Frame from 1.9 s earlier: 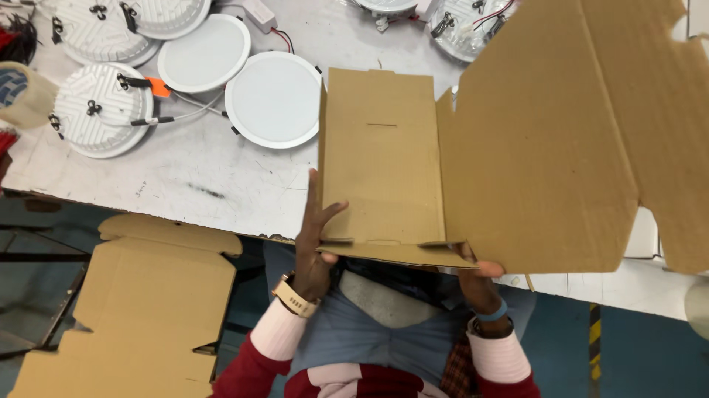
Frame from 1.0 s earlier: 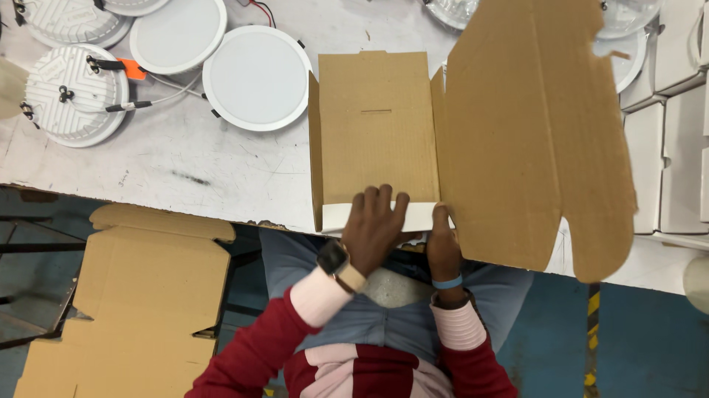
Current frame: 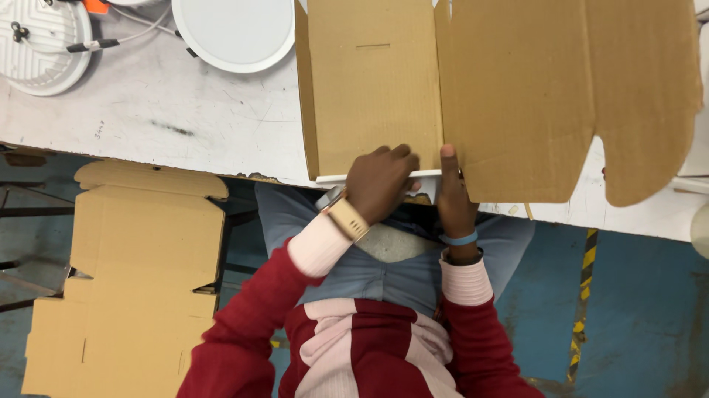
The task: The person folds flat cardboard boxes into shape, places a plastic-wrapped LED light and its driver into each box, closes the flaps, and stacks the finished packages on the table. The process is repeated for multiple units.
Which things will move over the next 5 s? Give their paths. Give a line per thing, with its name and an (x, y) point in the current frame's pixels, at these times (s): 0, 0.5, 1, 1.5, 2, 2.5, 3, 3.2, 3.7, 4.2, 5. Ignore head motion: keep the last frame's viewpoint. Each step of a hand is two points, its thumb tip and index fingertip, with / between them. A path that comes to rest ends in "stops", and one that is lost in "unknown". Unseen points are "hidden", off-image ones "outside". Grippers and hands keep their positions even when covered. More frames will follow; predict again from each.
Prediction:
white and brown folding cardboard box: (438, 99) (446, 94) (345, 134) (281, 111) (337, 129) (305, 141) (324, 134) (340, 123) (335, 107) (348, 107) (320, 108)
left hand: (411, 184)/(406, 169) (410, 210)/(412, 192) (205, 171)/(221, 149) (262, 217)/(229, 165) (277, 210)/(281, 186) (298, 203)/(297, 187) (301, 175)/(302, 169) (292, 184)/(303, 163) (330, 175)/(305, 152) (328, 159)/(323, 160) (316, 177)/(298, 165)
right hand: (445, 156)/(445, 159) (438, 197)/(469, 166) (468, 159)/(454, 118) (367, 212)/(377, 178) (411, 175)/(443, 110) (444, 255)/(444, 138) (429, 207)/(475, 162) (441, 197)/(459, 166) (437, 152)/(458, 143) (337, 193)/(353, 159) (440, 161)/(463, 115)

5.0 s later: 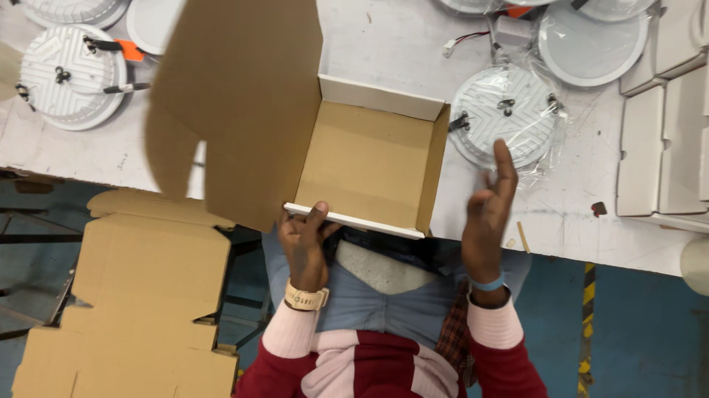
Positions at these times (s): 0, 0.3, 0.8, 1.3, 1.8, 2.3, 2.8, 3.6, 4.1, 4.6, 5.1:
white and brown folding cardboard box: (332, 144) (328, 155) (359, 171) (386, 111) (381, 97) (383, 94) (383, 91) (416, 113) (416, 109) (423, 111) (420, 114)
plastic-wrapped round LED light with driver: (504, 117) (504, 117) (504, 117) (532, 111) (546, 114) (667, 122) (690, 129) (495, 156) (411, 158) (413, 163) (415, 168)
left hand: (328, 209)/(310, 196) (308, 217)/(299, 207) (296, 207)/(267, 176) (354, 212)/(341, 193) (352, 200)/(336, 196) (351, 194)/(336, 193) (344, 190)/(333, 190) (376, 223)/(369, 216) (350, 215)/(333, 181) (354, 110)/(347, 91) (377, 110)/(384, 107)
right hand: (448, 199)/(469, 154) (490, 210)/(498, 155) (468, 195)/(464, 162) (555, 105)/(592, 110) (540, 119)/(590, 103) (645, 148)/outside (689, 164)/outside (502, 216)/(526, 208) (409, 209)/(407, 188) (429, 169)/(452, 115) (429, 171)/(448, 132)

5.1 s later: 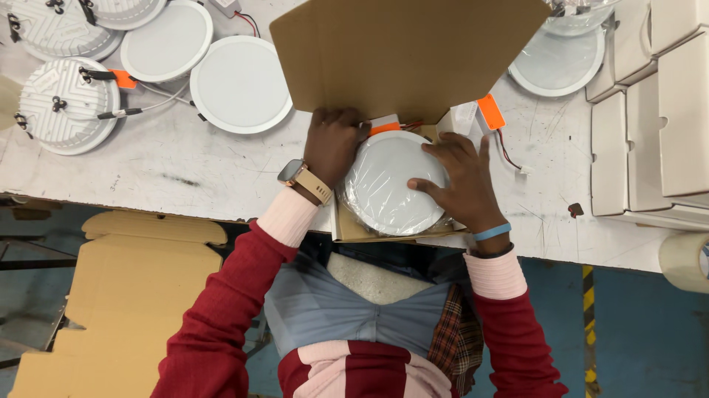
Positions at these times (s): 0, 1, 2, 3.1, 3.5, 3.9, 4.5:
white and brown folding cardboard box: (399, 133) (397, 136) (397, 144) (371, 210) (372, 213) (408, 210) (408, 135)
left hand: (358, 131)/(365, 127) (312, 93)/(290, 71) (347, 124)/(332, 77) (309, 256)/(332, 207) (337, 253)/(339, 226) (345, 260)/(337, 179) (308, 124)/(306, 92)
right hand: (410, 186)/(426, 148) (487, 160)/(503, 165) (450, 138)/(500, 108) (442, 232)/(439, 196) (430, 248)/(432, 212) (527, 290)/(489, 194) (507, 127)/(526, 90)

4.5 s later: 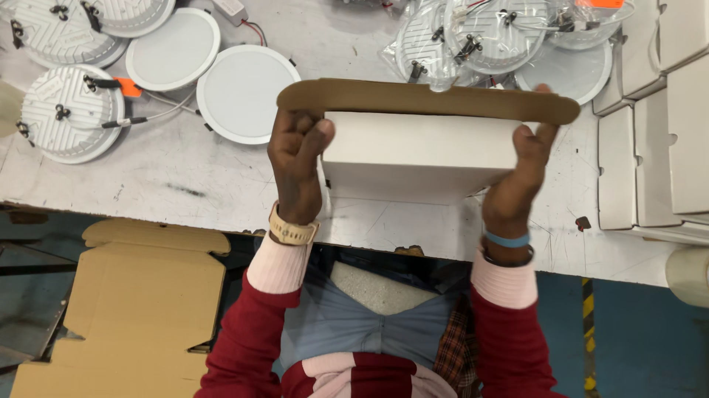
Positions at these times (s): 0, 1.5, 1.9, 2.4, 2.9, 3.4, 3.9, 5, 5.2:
white and brown folding cardboard box: (421, 146) (434, 137) (432, 135) (433, 138) (429, 140) (430, 141) (429, 142) outside outside
left hand: (319, 132)/(316, 98) (332, 124)/(327, 82) (331, 130)/(320, 92) (333, 136)/(318, 95) (335, 133)/(322, 94) (365, 183)/(360, 110) (363, 164)/(354, 135) (367, 187)/(359, 173) (367, 188)/(360, 175)
right hand: (521, 139)/(541, 101) (546, 128)/(547, 83) (542, 133)/(550, 89) (542, 144)/(549, 97) (523, 146)/(537, 105) (485, 171)/(518, 118) (449, 180)/(483, 139) outside outside

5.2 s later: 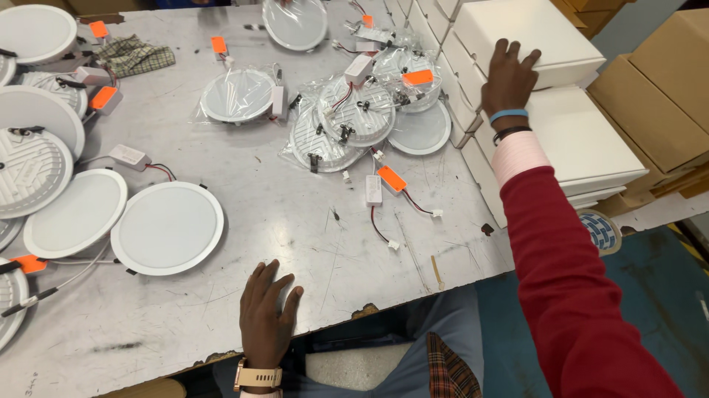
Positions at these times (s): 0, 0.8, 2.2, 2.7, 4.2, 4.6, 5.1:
white and brown folding cardboard box: (526, 42) (445, 67) stops
white and brown folding cardboard box: outside outside outside outside (113, 348) (132, 354) (230, 315)
left hand: (299, 289)/(290, 280) (203, 361)/(214, 349) outside (265, 370)/(247, 345) outside/(221, 366) (239, 393)/(216, 363) (282, 372)/(270, 354)
right hand: (499, 82)/(502, 46) outside (322, 306)/(318, 294) (290, 384)/(291, 339) (362, 301)/(365, 281) (364, 325)/(371, 310) (395, 395)/(361, 276)

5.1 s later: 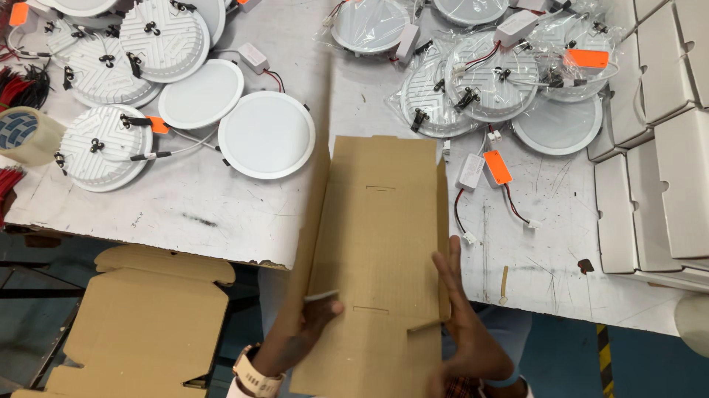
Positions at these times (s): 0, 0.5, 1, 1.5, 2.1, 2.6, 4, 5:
white and brown folding cardboard box: (354, 243) (326, 195) (361, 196) (355, 203) (346, 211) (386, 254) (424, 213) (443, 215)
left hand: (328, 308)/(322, 288) (305, 288)/(312, 260) (331, 254)/(323, 247) (333, 257)/(332, 262) (341, 285)/(317, 267) (306, 296)/(318, 272) (353, 282)/(330, 290) (357, 355)/(365, 271)
right hand: (436, 383)/(440, 259) (461, 288)/(439, 274) (363, 284)/(383, 248) (337, 288)/(362, 285) (356, 328)/(365, 305) (485, 277)/(488, 249) (391, 352)/(383, 340) (439, 282)/(448, 268)

